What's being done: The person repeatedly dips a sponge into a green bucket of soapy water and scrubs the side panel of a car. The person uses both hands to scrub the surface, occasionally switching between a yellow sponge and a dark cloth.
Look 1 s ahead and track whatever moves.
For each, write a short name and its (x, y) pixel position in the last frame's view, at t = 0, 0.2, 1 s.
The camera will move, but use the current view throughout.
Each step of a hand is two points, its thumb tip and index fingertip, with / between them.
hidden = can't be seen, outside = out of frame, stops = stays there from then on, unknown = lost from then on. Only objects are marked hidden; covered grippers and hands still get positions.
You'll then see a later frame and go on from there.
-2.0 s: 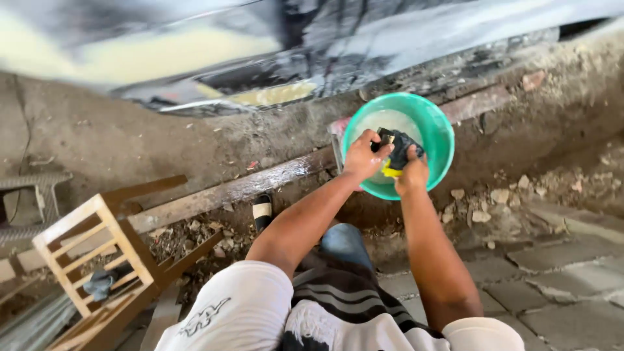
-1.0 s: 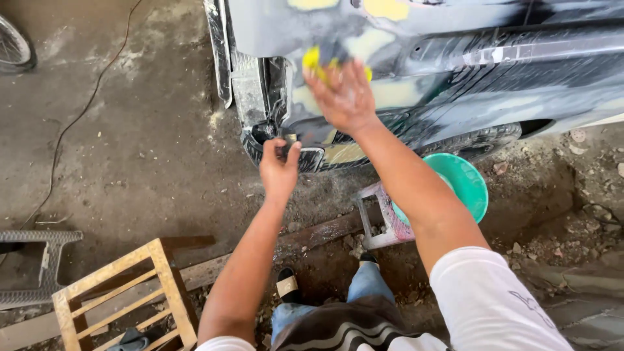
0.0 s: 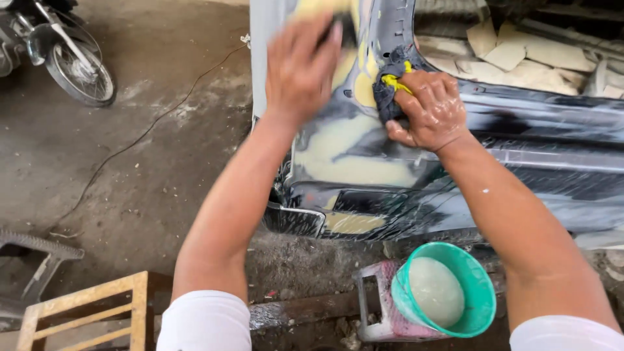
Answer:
small black sanding block: (337, 31) (341, 109) (344, 47)
left hand: (336, 60)/(336, 35) (333, 122)/(334, 113) (351, 85)/(350, 68)
right hand: (387, 120)/(397, 94) (386, 115)/(405, 93) (394, 107)/(402, 79)

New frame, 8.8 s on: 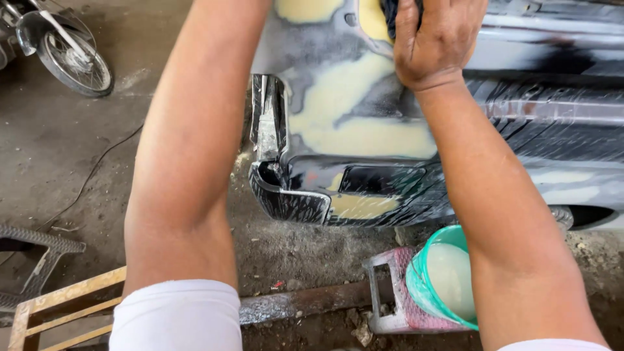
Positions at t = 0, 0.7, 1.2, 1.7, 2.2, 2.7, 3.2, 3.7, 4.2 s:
dark cloth bunched with yellow sponge: (398, 14) outside (408, 10) (402, 26) (399, 25) (399, 24) (397, 26) (397, 29) (403, 18)
small black sanding block: hidden (368, 78) (364, 89) (359, 89) (348, 45) (311, 37) outside outside (296, 53)
left hand: (338, 25)/(347, 6) (357, 86)/(362, 72) (357, 94)/(359, 84) (355, 99)/(352, 90) (351, 66)/(346, 53) (326, 50)/(312, 33) outside outside (311, 63)/(296, 51)
right hand: (413, 9)/outside outside (401, 19)/outside (391, 41)/(391, 21) (390, 37)/(397, 12) (390, 37)/(399, 10) (392, 39)/(400, 12) (393, 38)/(403, 12) (396, 33)/(406, 4)

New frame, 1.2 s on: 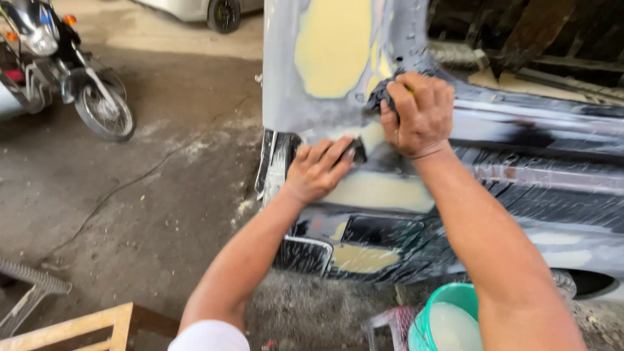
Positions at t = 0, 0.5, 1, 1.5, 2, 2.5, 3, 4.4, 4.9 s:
dark cloth bunched with yellow sponge: (390, 94) (386, 104) (383, 104) (383, 103) (381, 104) (382, 106) (386, 99) (382, 97) (299, 77)
small black sanding block: (355, 150) (350, 150) (342, 115) (312, 108) (286, 59) (285, 65) (299, 119) (335, 151) (328, 190)
left hand: (349, 153)/(351, 146) (347, 158)/(345, 150) (344, 131)/(341, 121) (324, 118)/(313, 105) (300, 68)/(284, 59) (298, 76)/(281, 59) (311, 127)/(300, 117) (341, 163)/(333, 153) (337, 198)/(327, 188)
right hand: (385, 99)/(392, 84) (377, 115)/(377, 101) (376, 112)/(381, 95) (376, 111)/(383, 93) (378, 113)/(384, 95) (379, 112)/(386, 95) (381, 109)/(388, 90) (378, 104)/(380, 88) (305, 83)/(303, 80)

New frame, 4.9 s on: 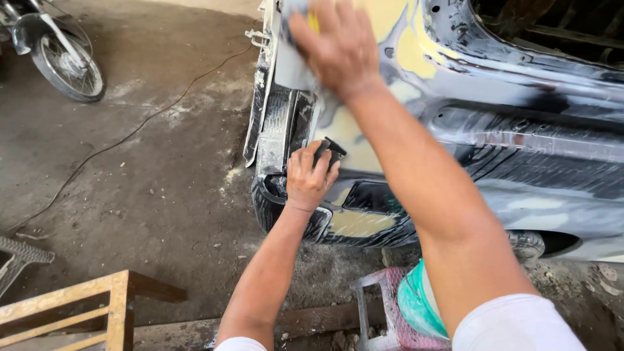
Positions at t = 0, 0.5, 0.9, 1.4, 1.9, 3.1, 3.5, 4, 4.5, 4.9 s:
dark cloth bunched with yellow sponge: (304, 21) (331, 137) (343, 191) (413, 262) (396, 257) (397, 270) (381, 289) (403, 272) (370, 269) (374, 279)
small black sanding block: (329, 153) (301, 228) (298, 242) (377, 263) (384, 254) (373, 250) (363, 263) (367, 262) (368, 264) (359, 266)
left hand: (337, 162)/(327, 151) (311, 233)/(300, 225) (301, 238)/(300, 238) (376, 263)/(375, 264) (386, 252)/(381, 256) (377, 252)/(373, 253) (370, 264)/(362, 263) (373, 259)/(375, 261) (373, 264)/(369, 266) (366, 266)/(358, 266)

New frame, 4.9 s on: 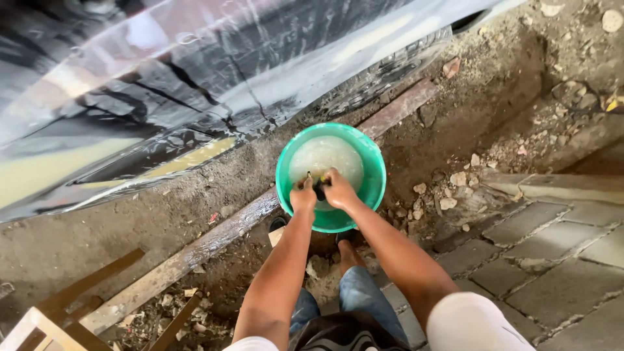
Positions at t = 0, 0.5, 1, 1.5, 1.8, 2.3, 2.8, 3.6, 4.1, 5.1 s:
dark cloth bunched with yellow sponge: (322, 186) (329, 177) (331, 178) (336, 180) (338, 178) (200, 165) hidden outside outside outside
small black sanding block: (305, 180) (306, 183) (308, 181) (281, 188) (259, 195) (199, 212) outside hidden hidden outside
left hand: (310, 178)/(306, 180) (312, 180)/(312, 184) (309, 177)/(311, 180) (331, 171)/(323, 175) (328, 180)/(322, 183) (209, 217)/(194, 203) outside unknown
right hand: (325, 188)/(328, 178) (327, 178)/(331, 167) (349, 173)/(346, 165) (335, 165)/(324, 170) (334, 171)/(335, 168) (202, 167)/(192, 134) unknown

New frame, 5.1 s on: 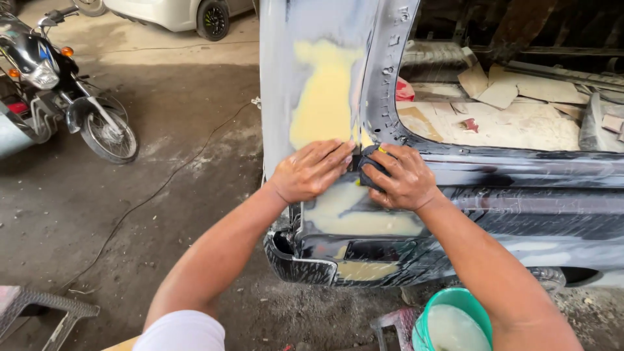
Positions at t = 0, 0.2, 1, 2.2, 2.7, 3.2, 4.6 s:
dark cloth bunched with yellow sponge: (373, 166) (368, 168) (370, 171) hidden (381, 140) (390, 152) (388, 160)
small black sanding block: (351, 159) (363, 36) (362, 68) (336, 160) (336, 161) (357, 56) (338, 146)
left hand: (338, 157)/(348, 143) (348, 85)/(355, 61) (345, 100)/(356, 79) (325, 174)/(331, 161) (324, 175)/(330, 162) (339, 92)/(350, 67) (323, 139)/(332, 132)

